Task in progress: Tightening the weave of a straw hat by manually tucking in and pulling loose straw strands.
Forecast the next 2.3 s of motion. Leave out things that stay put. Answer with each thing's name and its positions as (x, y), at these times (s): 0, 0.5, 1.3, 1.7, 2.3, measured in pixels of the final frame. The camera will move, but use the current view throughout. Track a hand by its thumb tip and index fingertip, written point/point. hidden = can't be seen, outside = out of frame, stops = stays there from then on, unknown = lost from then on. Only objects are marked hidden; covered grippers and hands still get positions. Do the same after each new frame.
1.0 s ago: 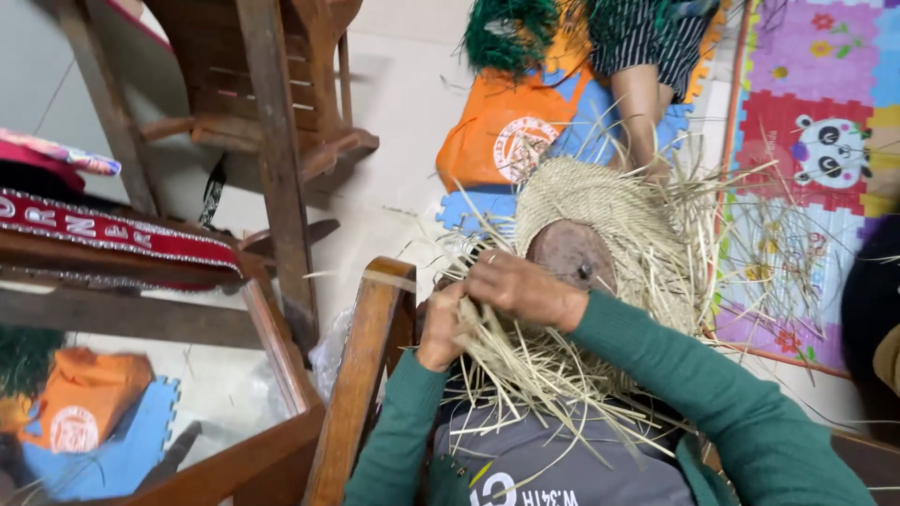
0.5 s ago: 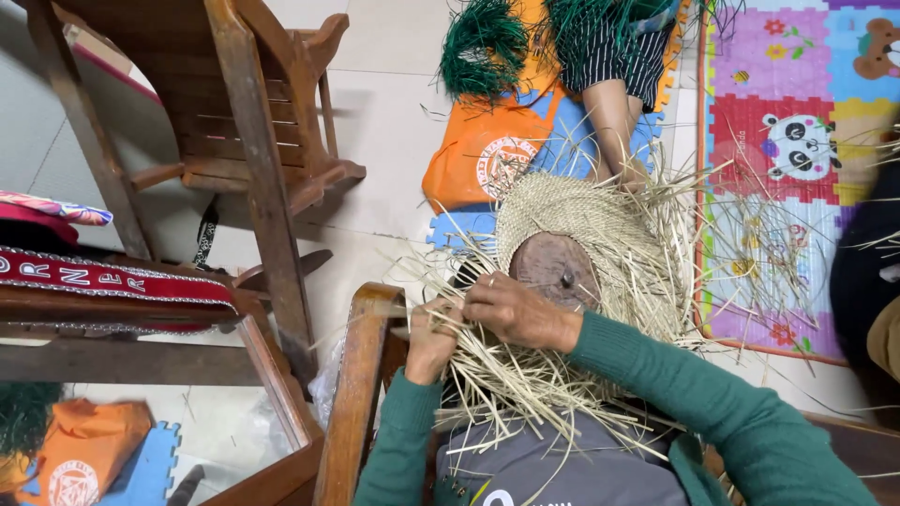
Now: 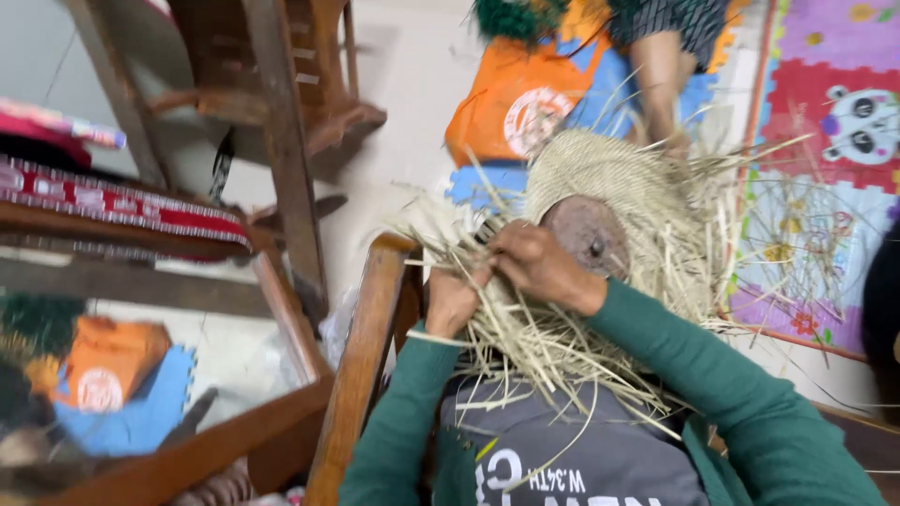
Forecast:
left hand: (492, 270)/(491, 265) (489, 273)/(487, 268) (488, 266)/(486, 258) (492, 276)/(487, 260) (446, 234)/(454, 246)
right hand: (495, 258)/(493, 256) (501, 280)/(498, 276) (497, 260)/(497, 262) (478, 249)/(478, 256) (481, 375)/(468, 338)

